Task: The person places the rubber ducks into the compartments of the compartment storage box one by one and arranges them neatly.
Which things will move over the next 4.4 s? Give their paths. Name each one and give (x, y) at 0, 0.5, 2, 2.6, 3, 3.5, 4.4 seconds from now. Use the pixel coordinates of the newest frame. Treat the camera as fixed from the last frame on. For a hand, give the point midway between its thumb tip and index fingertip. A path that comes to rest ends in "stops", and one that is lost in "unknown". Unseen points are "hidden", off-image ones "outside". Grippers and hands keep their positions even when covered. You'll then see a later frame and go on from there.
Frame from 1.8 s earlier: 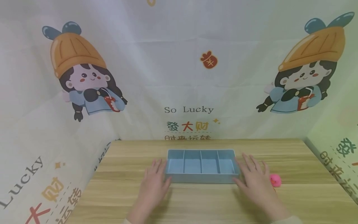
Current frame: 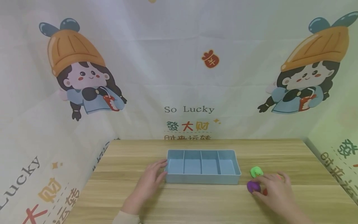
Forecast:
purple rubber duck: (253, 187) (254, 186) (247, 169) (235, 165) (228, 164) (218, 162) (206, 161)
right hand: (243, 182) (244, 181) (238, 167) (226, 163) (220, 162) (211, 161) (200, 159)

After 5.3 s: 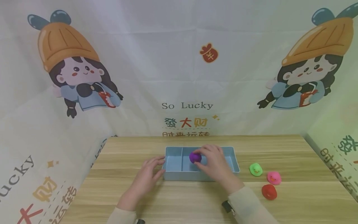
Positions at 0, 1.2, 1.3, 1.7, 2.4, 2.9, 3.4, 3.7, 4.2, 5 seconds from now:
purple rubber duck: (195, 157) (180, 157) (179, 157) (175, 159) (174, 160) (174, 161) stops
right hand: (189, 156) (174, 155) (173, 155) (170, 156) (169, 156) (169, 157) (168, 158) (168, 159) (168, 159) (169, 154)

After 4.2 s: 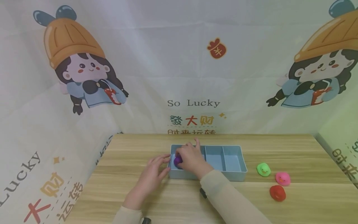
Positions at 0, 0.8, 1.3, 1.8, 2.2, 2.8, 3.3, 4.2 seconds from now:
right hand: (173, 157) (175, 152) (181, 149) (186, 153) (191, 154) (200, 154) (206, 154) (219, 155)

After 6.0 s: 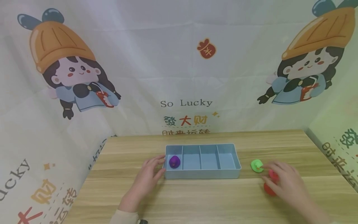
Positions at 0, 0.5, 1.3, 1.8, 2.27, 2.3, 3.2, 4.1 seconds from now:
red rubber duck: (270, 189) (270, 189) (270, 189) (270, 188) (271, 186) (271, 186) (266, 176) (249, 165)
right hand: (252, 169) (256, 174) (257, 181) (258, 184) (258, 182) (258, 182) (253, 173) (240, 162)

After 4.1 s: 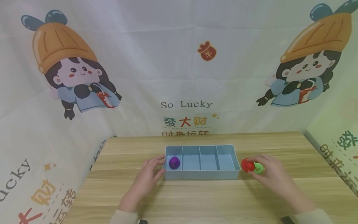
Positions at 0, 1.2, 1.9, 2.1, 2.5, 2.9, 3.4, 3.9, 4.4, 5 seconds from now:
red rubber duck: (248, 166) (231, 161) (223, 160) (221, 160) (217, 160) (211, 160) (205, 159) (201, 158) (200, 156) (197, 155)
right hand: (239, 163) (222, 159) (215, 159) (213, 159) (209, 158) (205, 158) (198, 157) (195, 156) (193, 155) (191, 154)

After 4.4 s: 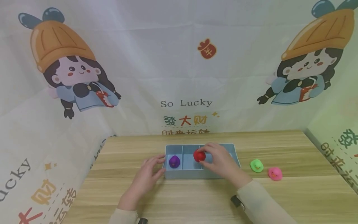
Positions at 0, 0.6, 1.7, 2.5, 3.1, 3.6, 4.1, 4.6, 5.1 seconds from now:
red rubber duck: (200, 156) (197, 155) (193, 158) (191, 160) stops
right hand: (193, 154) (191, 153) (187, 156) (185, 158) (185, 158) (185, 157) (186, 155) (195, 152) (210, 149)

